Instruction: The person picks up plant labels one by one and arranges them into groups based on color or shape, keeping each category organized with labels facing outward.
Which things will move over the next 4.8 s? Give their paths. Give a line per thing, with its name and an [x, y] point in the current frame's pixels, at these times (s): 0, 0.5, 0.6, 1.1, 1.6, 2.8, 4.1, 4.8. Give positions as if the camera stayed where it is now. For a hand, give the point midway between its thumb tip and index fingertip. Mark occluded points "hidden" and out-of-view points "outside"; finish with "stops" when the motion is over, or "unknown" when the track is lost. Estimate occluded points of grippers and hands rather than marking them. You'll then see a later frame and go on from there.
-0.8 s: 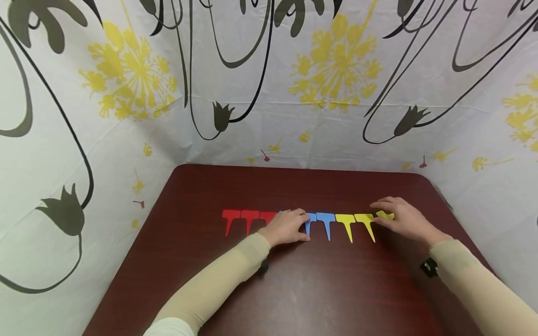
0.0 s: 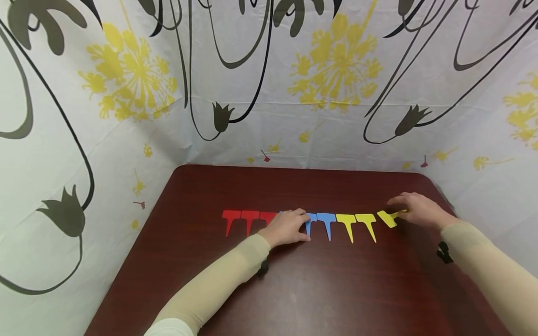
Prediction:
right hand: [397, 211] [400, 217] [401, 217] [403, 219] [408, 219] [402, 224] [393, 219] [387, 223]

